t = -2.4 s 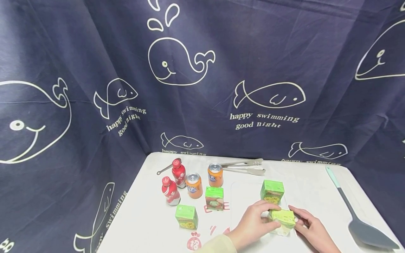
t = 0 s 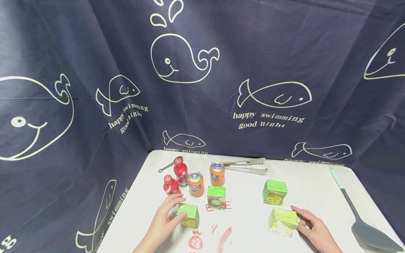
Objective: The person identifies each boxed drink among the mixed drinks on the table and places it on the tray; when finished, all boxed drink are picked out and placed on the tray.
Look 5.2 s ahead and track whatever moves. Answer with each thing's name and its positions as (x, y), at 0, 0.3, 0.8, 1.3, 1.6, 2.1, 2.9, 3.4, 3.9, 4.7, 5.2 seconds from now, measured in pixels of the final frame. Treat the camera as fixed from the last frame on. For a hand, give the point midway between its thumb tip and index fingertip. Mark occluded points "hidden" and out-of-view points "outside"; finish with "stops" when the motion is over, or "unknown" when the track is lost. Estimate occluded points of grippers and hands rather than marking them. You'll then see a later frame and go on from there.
green juice carton with yellow flowers: (189, 215) (189, 215) (189, 216) (189, 217) (188, 216) (189, 216) (193, 216) (200, 215) (213, 212) (233, 206) (241, 197)
left hand: (189, 208) (189, 210) (188, 212) (188, 212) (188, 213) (187, 213) (191, 213) (198, 211) (212, 208) (233, 200) (242, 192)

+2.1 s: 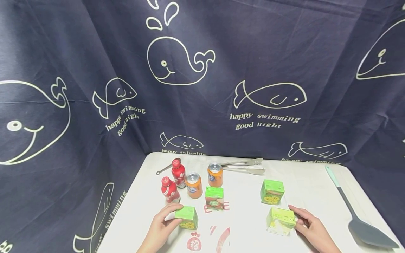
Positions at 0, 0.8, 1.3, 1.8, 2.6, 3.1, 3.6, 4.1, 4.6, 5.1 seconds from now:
green juice carton with yellow flowers: (187, 217) (191, 217) (198, 216) (210, 213) (230, 206) (238, 197) (244, 191) (246, 188) stops
left hand: (185, 214) (189, 214) (196, 212) (210, 209) (230, 201) (240, 193) (246, 187) (249, 183) stops

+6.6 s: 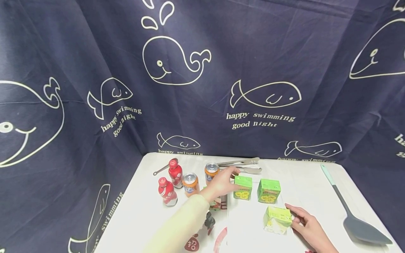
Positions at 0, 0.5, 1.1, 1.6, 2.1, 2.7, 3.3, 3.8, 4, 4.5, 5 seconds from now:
green and brown juice carton: (215, 202) (215, 202) (215, 202) (210, 197) (211, 197) (212, 197) (212, 197) (216, 199) (218, 200) (229, 201) (242, 207)
left hand: (244, 181) (235, 181) (220, 187) (215, 192) (214, 193) (211, 193) (211, 194) (215, 195) (218, 195) (229, 198) (242, 203)

